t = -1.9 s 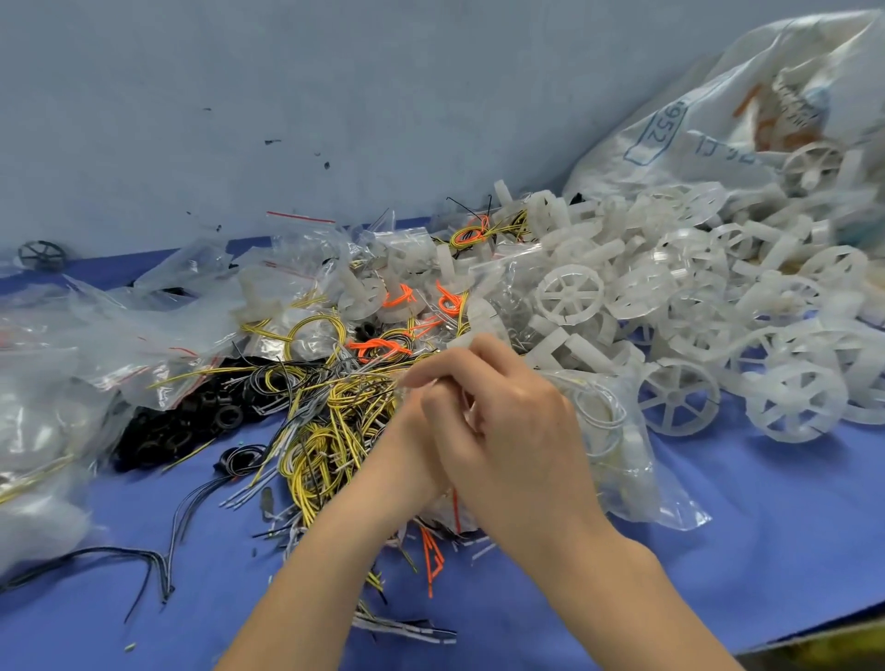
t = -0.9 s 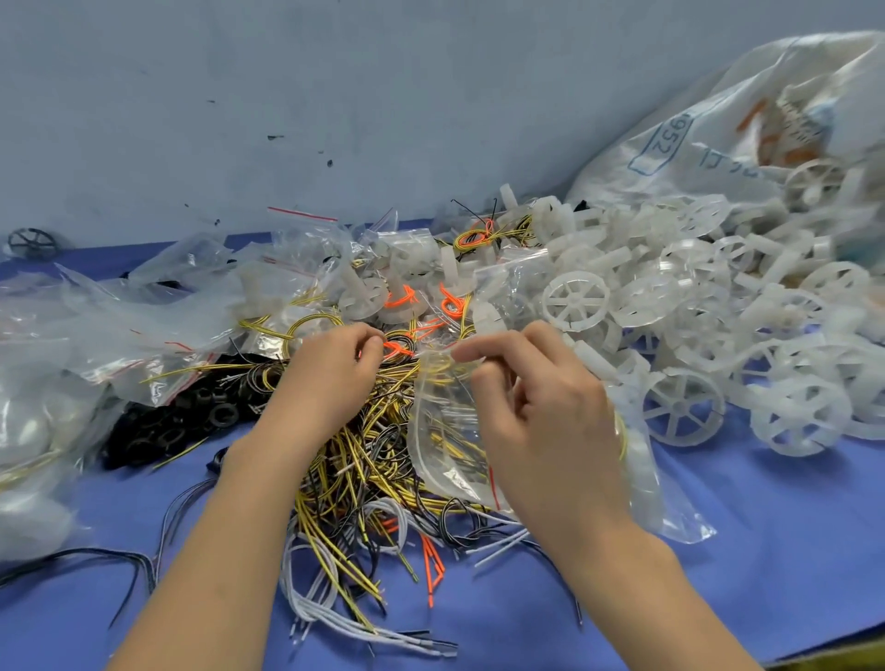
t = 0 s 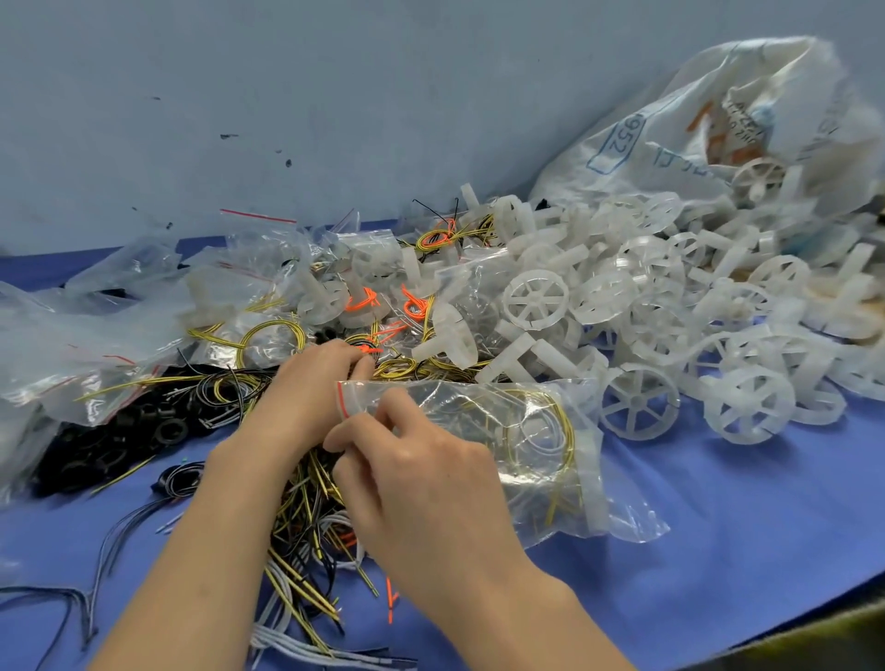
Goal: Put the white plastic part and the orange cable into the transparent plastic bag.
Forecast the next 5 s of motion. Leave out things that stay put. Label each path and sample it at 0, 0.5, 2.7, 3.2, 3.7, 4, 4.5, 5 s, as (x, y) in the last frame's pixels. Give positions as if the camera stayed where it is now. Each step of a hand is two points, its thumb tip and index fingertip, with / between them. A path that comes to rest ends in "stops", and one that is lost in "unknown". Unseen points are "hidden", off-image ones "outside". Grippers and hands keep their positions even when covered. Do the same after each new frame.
clear zip bag with red strip: (505, 457) (519, 457) (522, 463) (510, 460) (521, 454) (517, 458) (474, 452) (480, 450)
coiled orange cable: (366, 350) (284, 273) hidden (481, 462) (489, 442) (479, 469) (463, 510) (500, 491)
left hand: (369, 361)/(357, 392) (262, 266)/(263, 243) unknown
right hand: (345, 437)/(337, 453) (379, 399)/(357, 401) (366, 407)/(351, 414) (328, 456)/(343, 468) (356, 428)/(356, 436) (390, 397)/(384, 399) (405, 392)/(380, 399) (417, 390)/(388, 397)

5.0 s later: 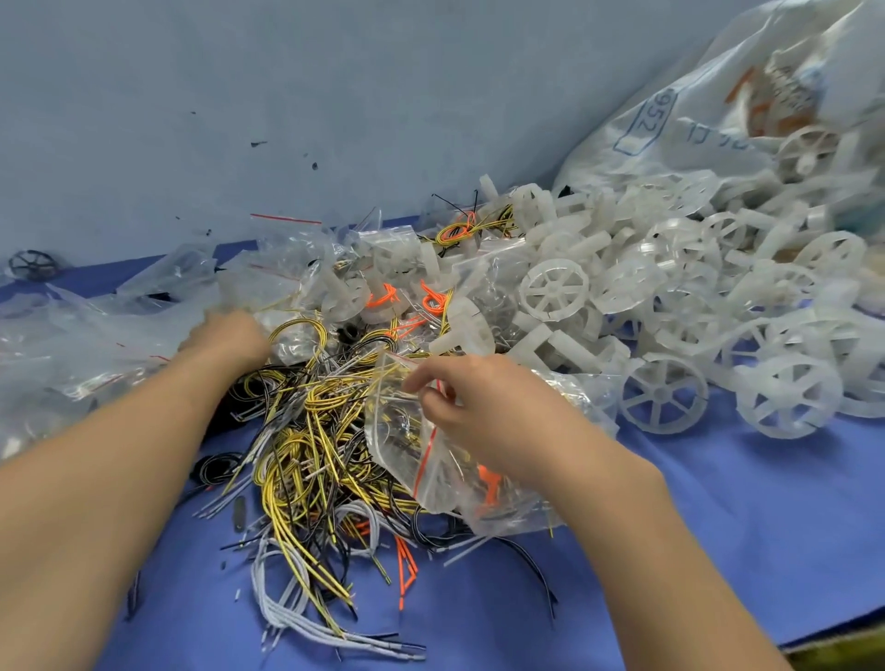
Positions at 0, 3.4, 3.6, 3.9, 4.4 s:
clear zip bag with red strip: (491, 443) (513, 464) (506, 468) stops
right hand: (426, 384)/(400, 391) (334, 396)/(323, 396) (341, 396)/(329, 392) (344, 396)/(333, 402) (349, 399)/(337, 403)

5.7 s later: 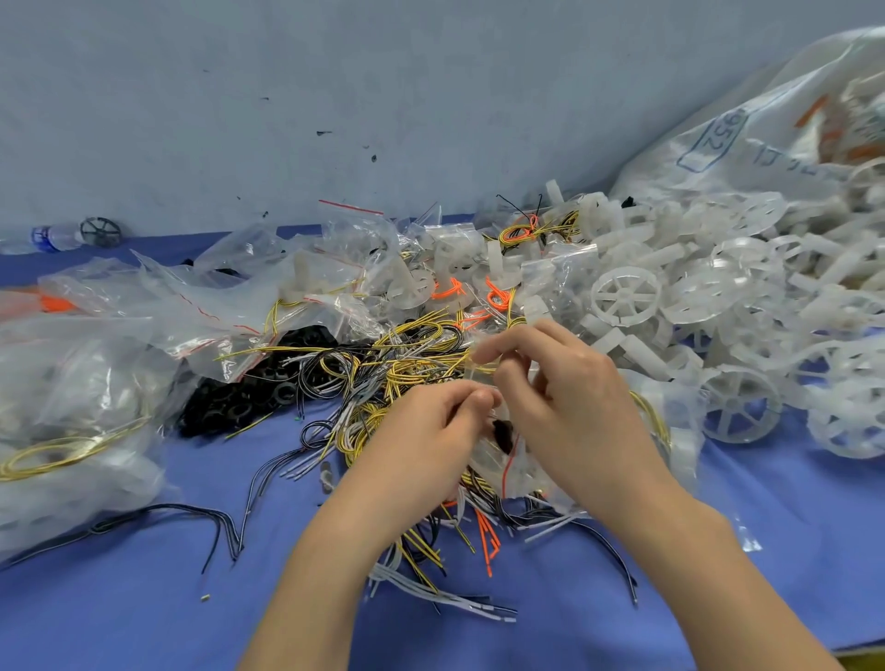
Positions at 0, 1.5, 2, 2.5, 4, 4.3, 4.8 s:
clear zip bag with red strip: (608, 443) (502, 282) (562, 387) (573, 399) (600, 398) (593, 392) (578, 387)
coiled orange cable: hidden (526, 360) (605, 437) (621, 432) (614, 457) stops
small clear packet of parts: hidden (533, 344) (584, 413) (593, 411) (610, 415) (615, 409) (605, 404)
black ring: (502, 436) (435, 361) (516, 477) (521, 464) (516, 441) (521, 439) (515, 443)
right hand: (506, 360)/(477, 362) (653, 121)/(635, 138) (617, 227)/(602, 240) (641, 205)/(611, 214) (679, 246)/(667, 252) (689, 248)/(674, 250) (676, 232)/(655, 244)

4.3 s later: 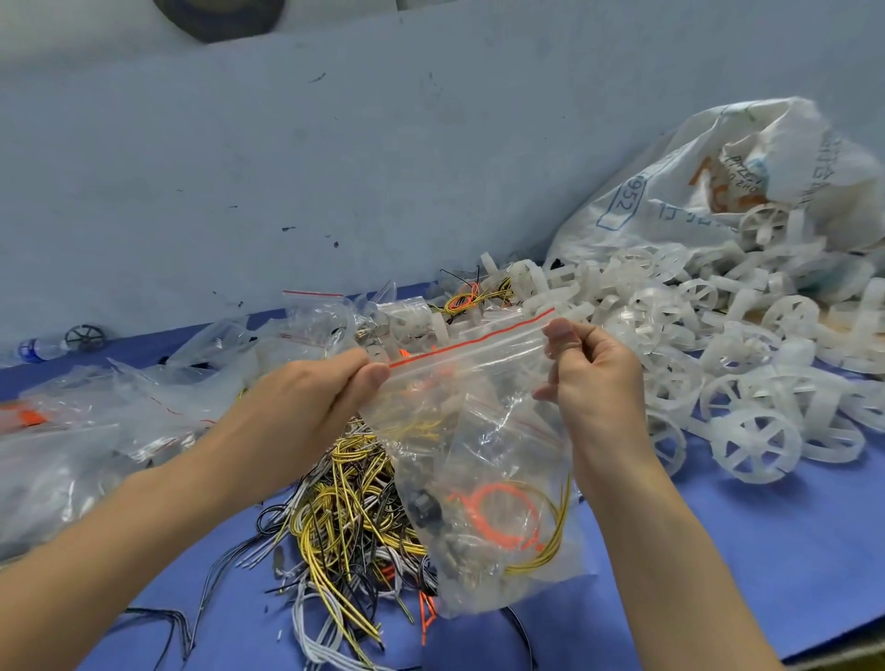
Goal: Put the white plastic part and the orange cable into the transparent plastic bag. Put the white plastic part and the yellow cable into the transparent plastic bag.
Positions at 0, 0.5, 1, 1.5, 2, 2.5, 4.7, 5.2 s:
clear zip bag with red strip: (484, 457) (467, 455) (254, 371) (4, 466) outside outside hidden hidden
coiled orange cable: (501, 515) (493, 512) (240, 449) (41, 511) outside outside hidden hidden
small clear packet of parts: (505, 470) (490, 468) (288, 407) (11, 474) hidden hidden hidden hidden
black ring: (425, 508) (416, 513) (157, 443) outside outside hidden hidden hidden
clear zip bag with red strip: hidden hidden hidden hidden hidden hidden (475, 417) (429, 446)
left hand: (379, 367)/(360, 404) (342, 366)/(336, 402) (12, 236)/(42, 285) outside unknown
right hand: (558, 321)/(542, 325) (540, 311)/(524, 323) (386, 211)/(374, 240) (48, 344)/(48, 372) (69, 412)/(71, 411) (211, 353)/(200, 347) (561, 335)/(503, 352) (524, 355)/(508, 379)

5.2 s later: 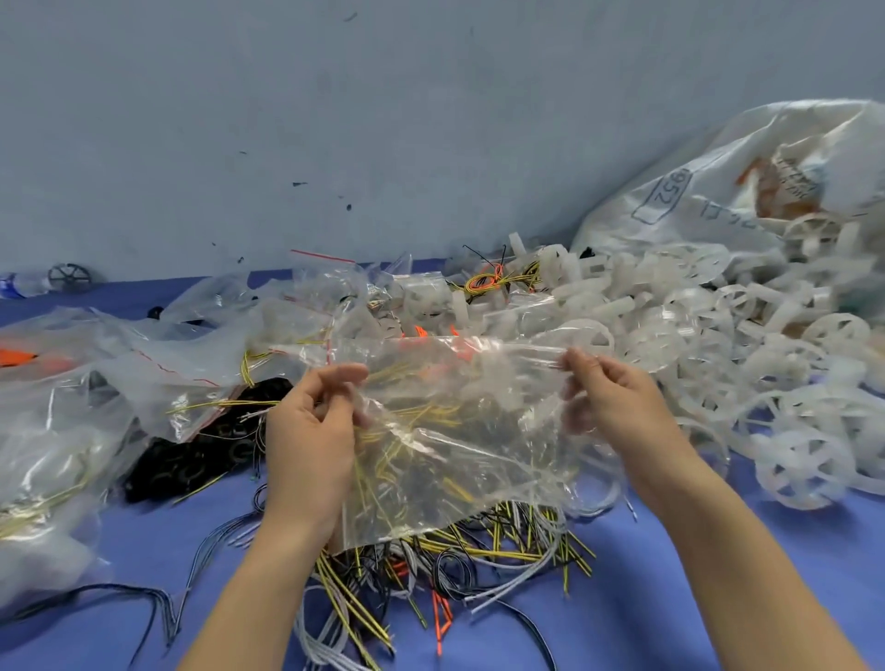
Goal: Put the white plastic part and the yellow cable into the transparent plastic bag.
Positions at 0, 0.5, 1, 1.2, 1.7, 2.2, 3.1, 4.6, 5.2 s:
clear zip bag with red strip: (456, 436) (478, 413) (528, 435) (562, 452) (573, 466) (559, 467) (565, 464) (585, 447) (588, 442)
white plastic wheel part: (362, 329) (362, 329) (362, 329) (362, 329) (362, 329) (362, 329) (362, 329) (362, 329) (393, 302)
left hand: (343, 385)/(364, 373) (357, 392)/(374, 414) (405, 397)/(426, 413) (441, 409)/(464, 430) (459, 417)/(462, 434) (458, 418)/(470, 433) (462, 427)/(467, 408) (405, 338)/(418, 329) (371, 296)/(371, 294)
right hand: (570, 347)/(549, 372) (603, 327)/(574, 353) (629, 337)/(629, 316) (499, 379)/(495, 390) (453, 395)/(459, 414) (465, 397)/(454, 430) (473, 400)/(445, 418) (483, 400)/(470, 393) (489, 397)/(470, 392)

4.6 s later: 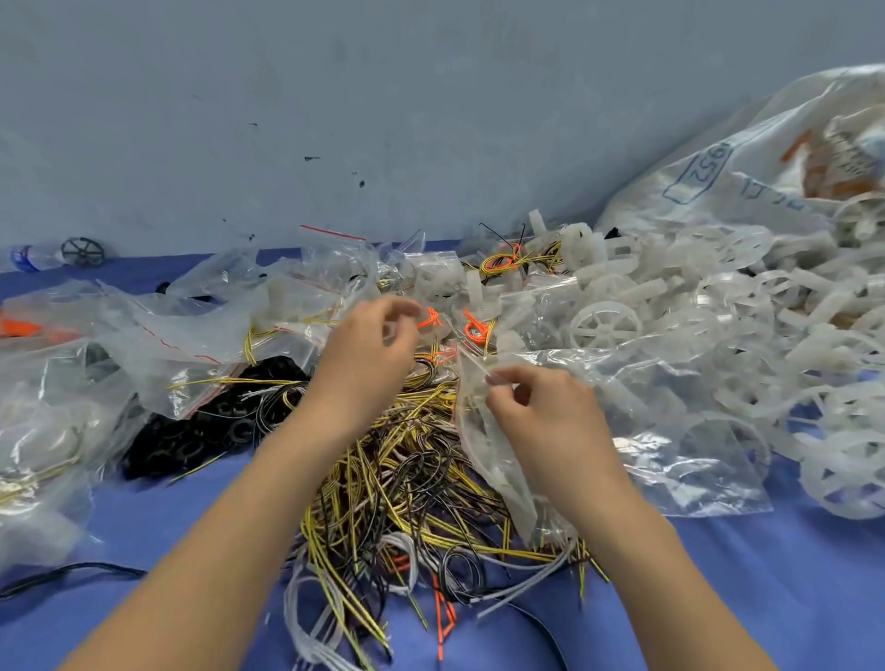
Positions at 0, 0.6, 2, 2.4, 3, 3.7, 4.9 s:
clear zip bag with red strip: (608, 440) (612, 435) (604, 457) (592, 467) (601, 477) (590, 507) (597, 484)
white plastic wheel part: (387, 310) (401, 278) hidden hidden hidden hidden hidden
white plastic wheel part: (509, 346) (509, 346) (509, 346) (509, 346) (509, 346) (515, 361) (460, 468)
left hand: (414, 316)/(428, 307) (379, 271)/(379, 269) (485, 433)/(500, 449) unknown
right hand: (497, 385)/(483, 377) (503, 382)/(483, 376) (458, 399)/(440, 386) (431, 422)/(410, 417) (491, 398)/(488, 412) (497, 452)/(502, 467) (479, 393)/(489, 421)

